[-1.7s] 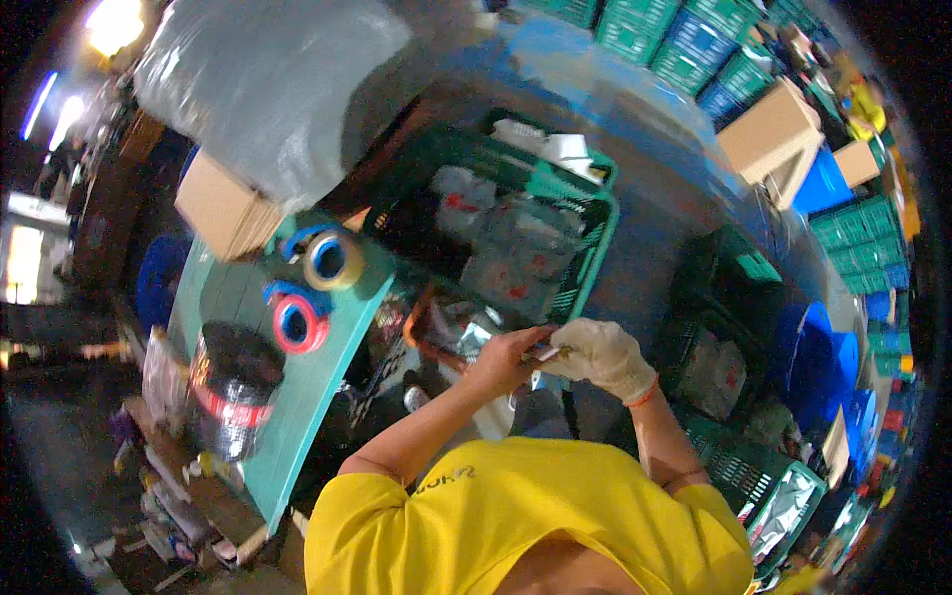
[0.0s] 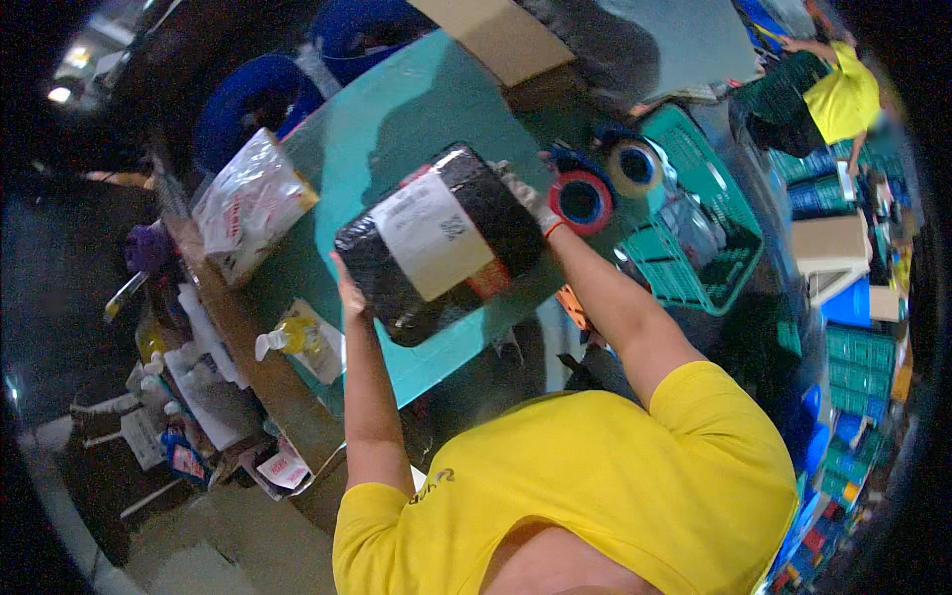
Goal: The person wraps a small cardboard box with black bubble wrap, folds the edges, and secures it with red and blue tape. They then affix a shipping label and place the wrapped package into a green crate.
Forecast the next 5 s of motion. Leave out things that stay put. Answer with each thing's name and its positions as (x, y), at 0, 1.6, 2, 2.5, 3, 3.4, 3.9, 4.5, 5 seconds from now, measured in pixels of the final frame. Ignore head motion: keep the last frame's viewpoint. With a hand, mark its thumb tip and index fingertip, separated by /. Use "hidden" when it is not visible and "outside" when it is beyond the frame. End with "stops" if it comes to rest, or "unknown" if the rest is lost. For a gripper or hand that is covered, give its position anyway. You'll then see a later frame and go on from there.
black bubble-wrapped parcel with shipping label: (439, 242) (722, 396) (773, 383) (805, 295) (814, 238) (797, 215) (768, 175) (744, 87) (718, 33)
right hand: (491, 193)/(480, 173) (723, 396)/(708, 384) (755, 399)/(745, 387) (789, 321)/(777, 313) (784, 236)/(771, 231) unknown

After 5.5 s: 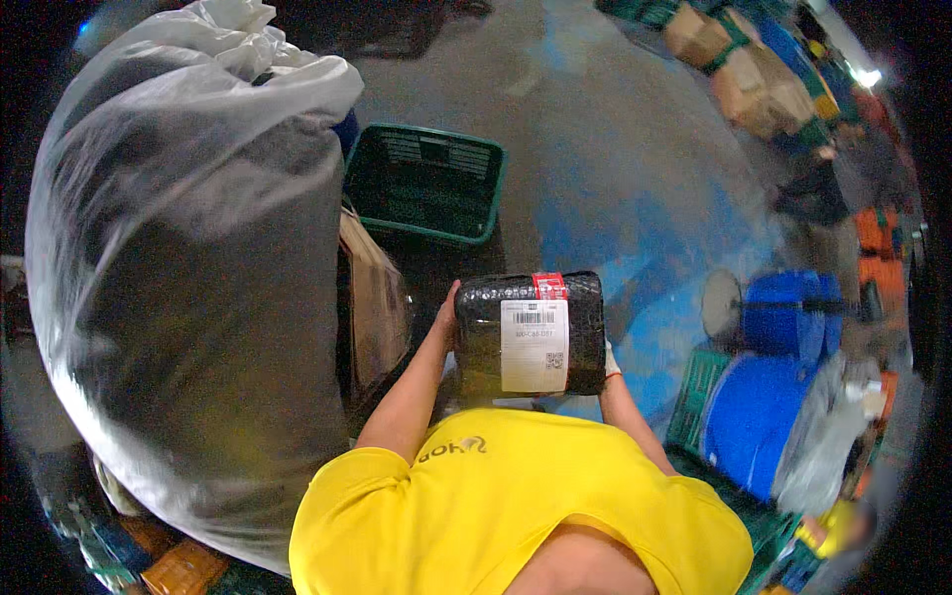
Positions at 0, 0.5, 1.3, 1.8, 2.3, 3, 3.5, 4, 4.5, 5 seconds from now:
black bubble-wrapped parcel with shipping label: (530, 335) (482, 196) hidden hidden hidden hidden hidden hidden hidden hidden
left hand: (455, 278)/(482, 287) (411, 192)/(425, 195) (489, 507)/(490, 504) outside outside outside outside outside outside outside
right hand: (594, 321)/(574, 318) (528, 171)/(514, 182) (454, 329)/(445, 325) (390, 525)/(389, 510) (312, 581)/(313, 569) outside outside (207, 568)/(208, 557) (167, 547)/(167, 538) (164, 529)/(166, 521)

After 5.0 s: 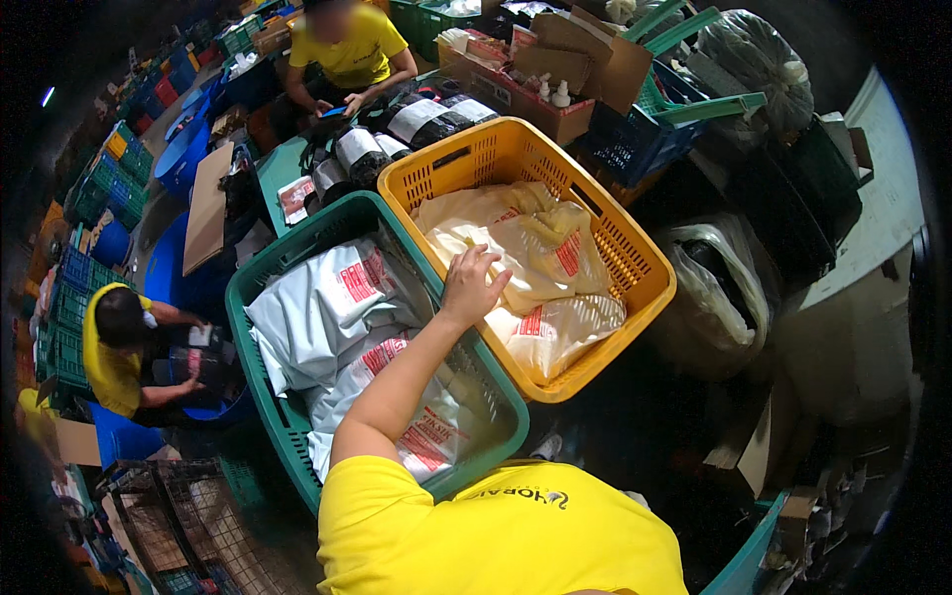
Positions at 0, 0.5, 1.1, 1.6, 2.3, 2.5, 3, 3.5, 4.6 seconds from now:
left hand: (509, 273)/(498, 257) (490, 271)/(487, 262) (481, 273)/(474, 271) (480, 274)/(473, 272) unknown
right hand: (620, 493)/(621, 501) (635, 476)/(634, 484) (628, 484)/(629, 493) (627, 487)/(626, 497) stops

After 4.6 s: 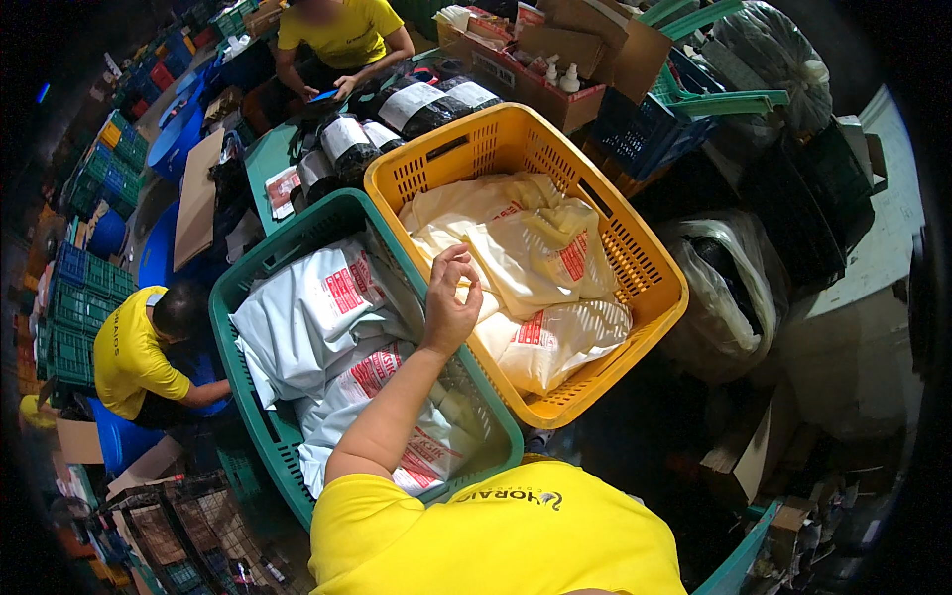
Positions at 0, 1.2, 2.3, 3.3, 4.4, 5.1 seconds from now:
left hand: (478, 284)/(473, 279) (482, 288)/(473, 284) (482, 288)/(473, 284) (479, 285)/(471, 282) (729, 352)/(732, 340) (816, 503)/(820, 499)
right hand: (618, 495)/(618, 501) (613, 496)/(613, 502) (618, 494)/(617, 500) (615, 494)/(615, 502) (624, 557)/(614, 561) outside

